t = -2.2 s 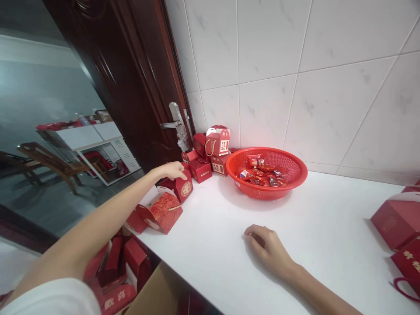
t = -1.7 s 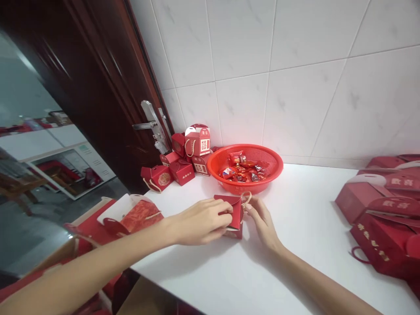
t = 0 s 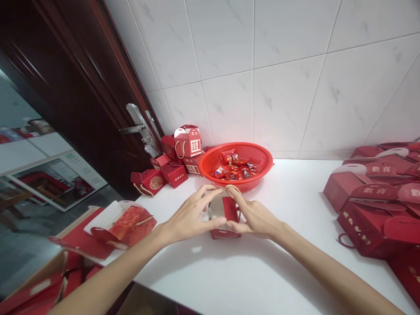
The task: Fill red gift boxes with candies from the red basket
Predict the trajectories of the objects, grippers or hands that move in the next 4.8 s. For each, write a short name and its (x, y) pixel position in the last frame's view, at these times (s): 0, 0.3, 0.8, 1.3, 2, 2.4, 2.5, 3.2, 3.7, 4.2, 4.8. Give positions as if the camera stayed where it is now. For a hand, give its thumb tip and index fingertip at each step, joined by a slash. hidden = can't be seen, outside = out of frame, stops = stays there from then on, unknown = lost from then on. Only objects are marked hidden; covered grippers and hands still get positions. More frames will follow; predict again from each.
small red gift box with gold emblem and rope handles: (224, 217) (221, 216) (219, 216) (219, 217) (215, 218) stops
dark red candy with white lettering: hidden hidden hidden hidden hidden hidden (233, 182) (233, 182) (233, 182) (235, 166) (238, 148)
left hand: (225, 219)/(225, 192) (222, 217)/(220, 192) (208, 213)/(205, 194) (208, 217)/(204, 191) (221, 159)/(223, 159) (235, 179)/(236, 167) (236, 179)/(239, 169) (246, 182)/(260, 172) (238, 161)/(244, 158) (226, 188)/(247, 177) (244, 157)/(247, 155)
right hand: (227, 222)/(224, 189) (239, 207)/(231, 189) (240, 206)/(241, 200) (228, 211)/(239, 212) (257, 176)/(262, 188) (251, 152)/(251, 156) (249, 148)/(249, 151) (247, 152)/(248, 152) (247, 152)/(248, 151) (246, 153)/(247, 152) (244, 144)/(243, 147)

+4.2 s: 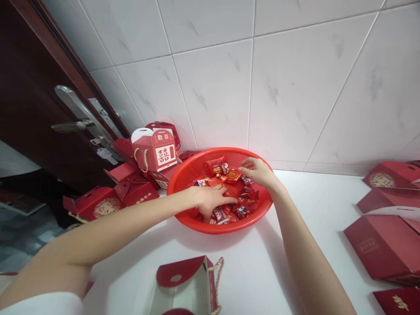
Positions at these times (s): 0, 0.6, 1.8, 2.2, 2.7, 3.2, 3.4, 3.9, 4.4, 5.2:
handful of red wrapped candies: hidden hidden (238, 176) (251, 160) (255, 163) (255, 162) (255, 162) (243, 163) (250, 163) (247, 159)
dark red candy with white lettering: (222, 193) (226, 165) (222, 156) (218, 157) hidden hidden hidden (219, 186) stops
left hand: (208, 223)/(239, 202) (236, 181)/(239, 173) (229, 166)/(235, 151) (229, 165)/(230, 163) (229, 208)/(241, 196) (233, 198)/(237, 192) (233, 171)/(238, 163) (227, 162)/(225, 163) (224, 177)/(230, 179) (236, 156)/(229, 157)
right hand: (239, 169)/(241, 167) (237, 161)/(234, 163) (236, 168)/(237, 166) (247, 154)/(254, 156) (248, 149)/(247, 154) (246, 155)/(244, 154) (246, 153)/(244, 154) (248, 150)/(241, 153) (250, 151)/(250, 152) (253, 157)/(249, 151)

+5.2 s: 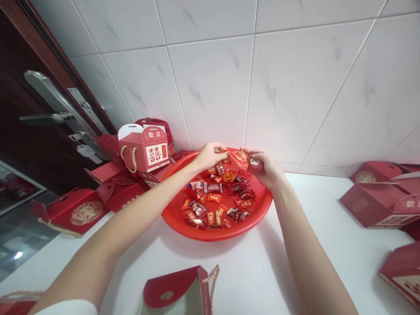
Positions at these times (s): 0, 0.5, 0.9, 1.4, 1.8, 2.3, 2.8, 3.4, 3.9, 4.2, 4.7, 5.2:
left hand: (233, 157)/(225, 158) (246, 154)/(236, 160) (245, 153)/(235, 164) (239, 195)/(242, 196) (227, 192)/(240, 195) (225, 228)/(230, 220) (208, 224)/(207, 220) (243, 217)/(246, 215) (243, 200)/(250, 196) (242, 195)/(248, 196) (229, 149)/(227, 144) (243, 161)/(242, 157)
right hand: (251, 158)/(247, 151) (243, 157)/(243, 158) (234, 167)/(238, 163) (247, 155)/(254, 154) (246, 156)/(252, 154) (245, 157)/(252, 155) (245, 157)/(252, 155) (245, 155)/(252, 154) (245, 155)/(251, 154) (245, 156)/(250, 154) (244, 155)/(249, 153) (242, 158)/(243, 156)

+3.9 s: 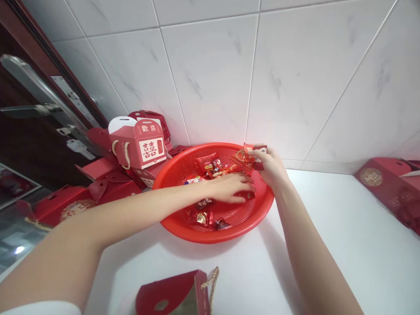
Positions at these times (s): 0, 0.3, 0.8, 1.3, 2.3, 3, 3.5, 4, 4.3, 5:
handful of red wrapped candies: (251, 155) (250, 155) (251, 155) (247, 157) (255, 152) (257, 151) (256, 151) (254, 152) (253, 153) (256, 170)
left hand: (243, 198)/(251, 194) (242, 192)/(249, 194) (230, 144)/(227, 139) (245, 157)/(243, 153) (244, 204)/(247, 206) (252, 187)/(256, 177) (252, 187)/(255, 175) (244, 186)/(248, 183) (234, 193)/(239, 192) (170, 260)/(178, 254)
right hand: (247, 151)/(253, 149) (246, 151)/(252, 149) (246, 150)/(251, 148) (243, 154)/(244, 152) (247, 148)/(255, 145) (250, 146)/(256, 144) (248, 147)/(256, 144) (247, 148)/(255, 146) (246, 148)/(254, 146) (247, 174)/(254, 160)

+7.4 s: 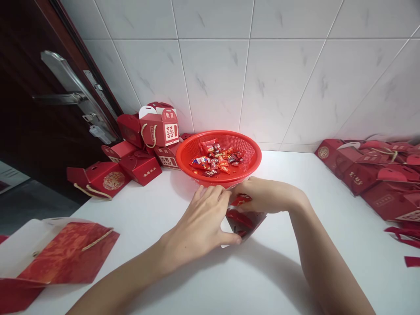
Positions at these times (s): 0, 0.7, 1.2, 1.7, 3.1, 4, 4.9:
small red gift box with gold emblem and rope handles: (243, 220) (240, 220) (240, 220) (240, 220) (237, 211) (234, 217) (235, 218)
handful of red wrapped candies: (240, 206) (235, 216) (234, 210) (236, 212) (239, 201) (239, 201) hidden
left hand: (238, 239)/(233, 208) (235, 235)/(229, 211) (235, 234)/(231, 208) (235, 238)/(232, 209) (237, 205)/(235, 186) (225, 204)/(234, 188) (234, 205)/(233, 190)
right hand: (241, 207)/(232, 212) (233, 225)/(242, 222) (235, 204)/(235, 210) (246, 212)/(241, 217) (259, 205)/(253, 204) (248, 219)/(251, 222) (250, 230)/(253, 222)

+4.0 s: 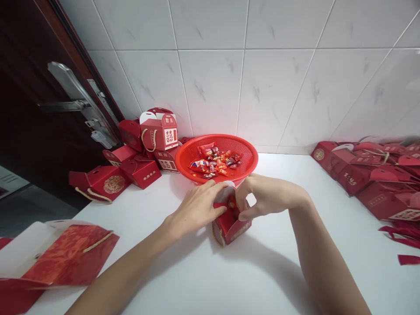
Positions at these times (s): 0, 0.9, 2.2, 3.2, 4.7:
small red gift box with gold emblem and rope handles: (232, 219) (232, 221) (235, 222) (250, 224) (313, 216)
left hand: (222, 205)/(231, 190) (231, 206)/(230, 192) (240, 218)/(234, 211) (234, 219)/(234, 206) (246, 252)/(250, 207)
right hand: (243, 219)/(247, 221) (245, 228)/(248, 222) (247, 208)/(256, 211) (258, 217)/(257, 213) (333, 180)/(328, 178)

